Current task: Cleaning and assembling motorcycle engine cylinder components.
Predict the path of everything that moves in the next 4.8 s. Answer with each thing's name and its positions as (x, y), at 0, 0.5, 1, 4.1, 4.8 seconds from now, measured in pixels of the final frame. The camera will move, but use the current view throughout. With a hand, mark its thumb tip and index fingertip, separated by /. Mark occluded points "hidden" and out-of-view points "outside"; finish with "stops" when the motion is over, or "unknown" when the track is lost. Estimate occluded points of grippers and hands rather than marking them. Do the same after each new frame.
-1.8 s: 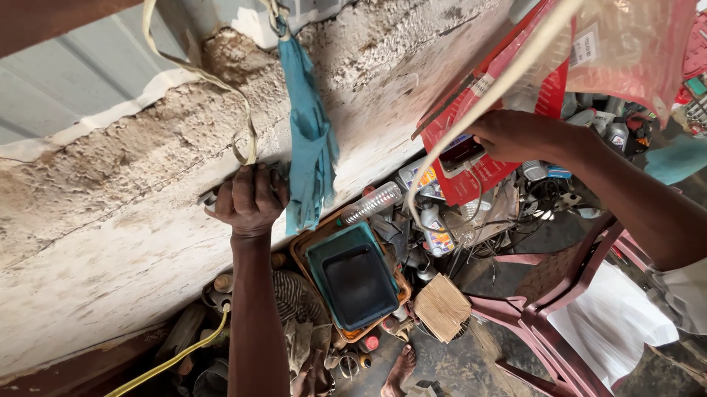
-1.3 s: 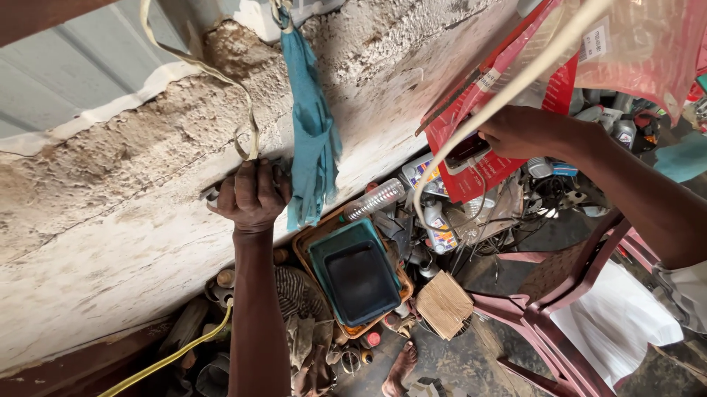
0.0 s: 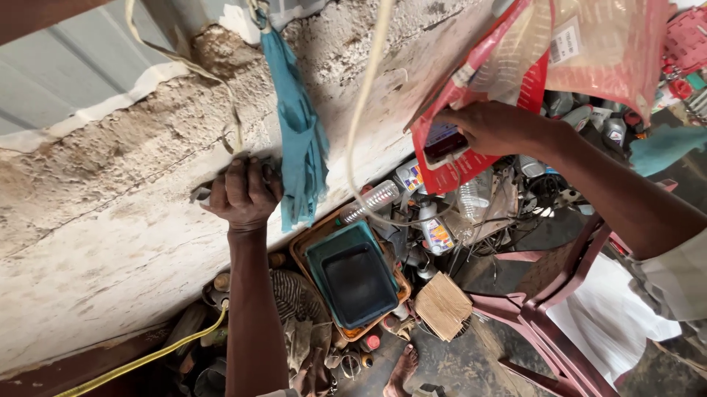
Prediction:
grey cleaning rag: (202, 194) (204, 195) (203, 195) outside outside
left hand: (266, 169)/(253, 161) (267, 170)/(253, 161) (265, 167)/(251, 164) outside outside
right hand: (464, 135)/(436, 119) (461, 127)/(432, 111) (458, 130)/(430, 111) outside outside

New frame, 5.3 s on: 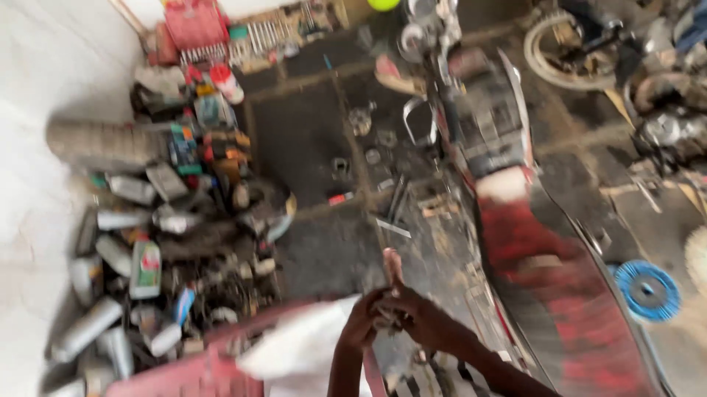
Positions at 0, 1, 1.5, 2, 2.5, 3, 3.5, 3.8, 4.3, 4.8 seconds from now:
grey cleaning rag: (386, 313) (250, 100) (227, 56) outside (300, 5) (290, 24) (297, 82) (328, 120) (350, 121) (350, 130)
left hand: (387, 311)/(391, 290) (249, 96)/(260, 97) (190, 59)/(197, 60) outside outside (292, 36)/(293, 37) (288, 81)/(294, 86) (332, 115)/(332, 112) (376, 124)/(373, 126) (376, 130)/(374, 132)
right hand: (397, 317)/(381, 296) (247, 93)/(250, 82) (255, 40)/(260, 44) outside (292, 19)/(295, 23) (282, 10)/(298, 20) (293, 79)/(308, 85) (321, 122)/(331, 119) (345, 123)/(354, 118) (341, 130)/(351, 127)

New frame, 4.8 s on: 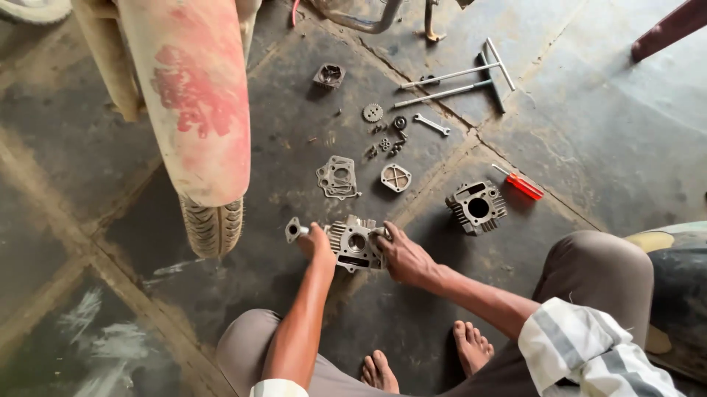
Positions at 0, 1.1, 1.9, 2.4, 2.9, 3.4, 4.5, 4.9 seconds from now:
grey cleaning rag: (381, 235) (397, 234) (390, 236) (380, 233) (384, 231) (391, 223) (401, 237) (390, 232)
finned cylinder head with intake pipe: (353, 243) (384, 232) (370, 227) (373, 224) stops
left hand: (313, 217)/(315, 225) (377, 186)/(362, 194) (333, 189)/(330, 200) (347, 184)/(337, 195) stops
right hand: (391, 260)/(373, 236) (399, 245)/(400, 228) (398, 247)/(398, 229) (382, 242)/(385, 227) (388, 241)/(389, 230) (396, 221)/(391, 217) (404, 243)/(406, 234) (398, 245)/(389, 218)

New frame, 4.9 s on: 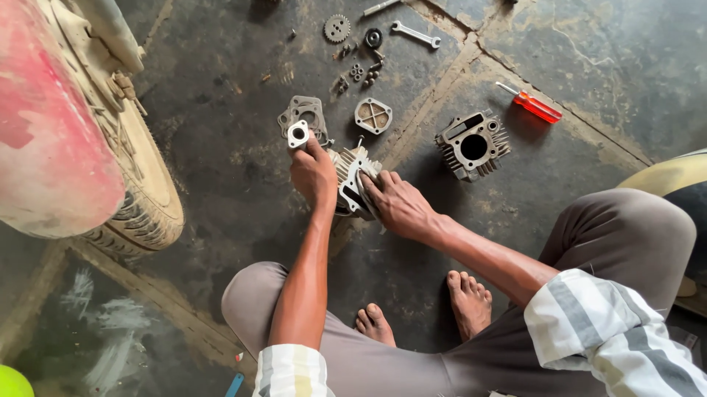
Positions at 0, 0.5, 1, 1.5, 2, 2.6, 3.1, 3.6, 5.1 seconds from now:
grey cleaning rag: (367, 190) (367, 196) (367, 202) (365, 191) (370, 188) (384, 186) (368, 192) (368, 194) (373, 184)
left hand: (310, 135)/(305, 145) (313, 134)/(304, 143) (312, 133)/(304, 142) (318, 134)/(306, 140) stops
right hand: (378, 204)/(365, 173) (377, 209)/(366, 189) (368, 196)/(360, 182) (369, 187)/(365, 168) (378, 182)/(380, 175) (389, 184)/(392, 181) (370, 204)/(364, 178) (373, 204)/(367, 185) (372, 190)/(376, 177)

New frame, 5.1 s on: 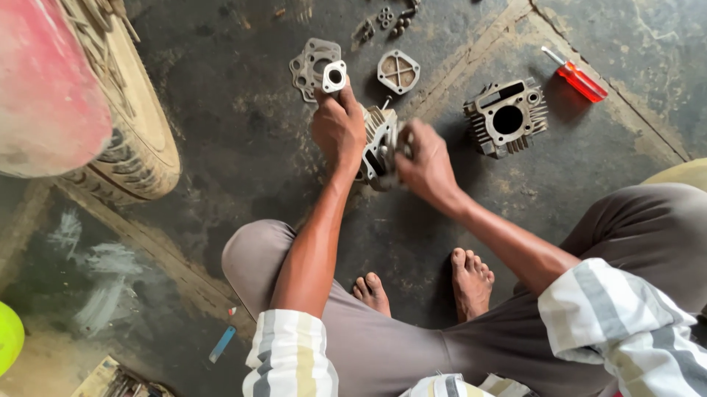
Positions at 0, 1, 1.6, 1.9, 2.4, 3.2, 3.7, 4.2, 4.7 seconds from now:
grey cleaning rag: (398, 149) (374, 174) (390, 193) (388, 164) (392, 168) (389, 151) (396, 167) (388, 141) (384, 134)
right hand: (396, 156)/(402, 142) (379, 177)/(371, 160) (409, 186)/(412, 178) (384, 156)/(387, 129) (396, 170)/(391, 155) (395, 167)/(385, 147) (395, 179)/(401, 174) (389, 159)/(393, 141) (389, 160)/(380, 132)

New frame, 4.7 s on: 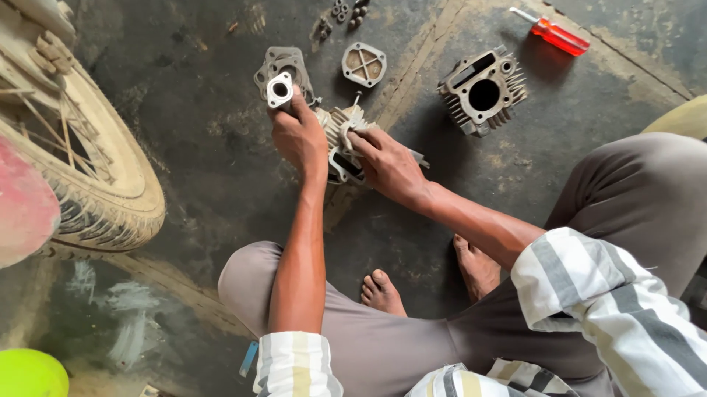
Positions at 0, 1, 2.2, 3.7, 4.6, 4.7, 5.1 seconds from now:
grey cleaning rag: (353, 135) (379, 184) (389, 177) (360, 149) (359, 156) (358, 153) (371, 135)
finned cylinder head with intake pipe: (339, 143) (354, 144) (350, 141) stops
right hand: (365, 159)/(348, 134) (391, 186)/(393, 181) (389, 164)/(394, 152) (364, 147)/(362, 127) (365, 163)/(348, 147) (367, 162)/(351, 150) (384, 122)/(369, 111)

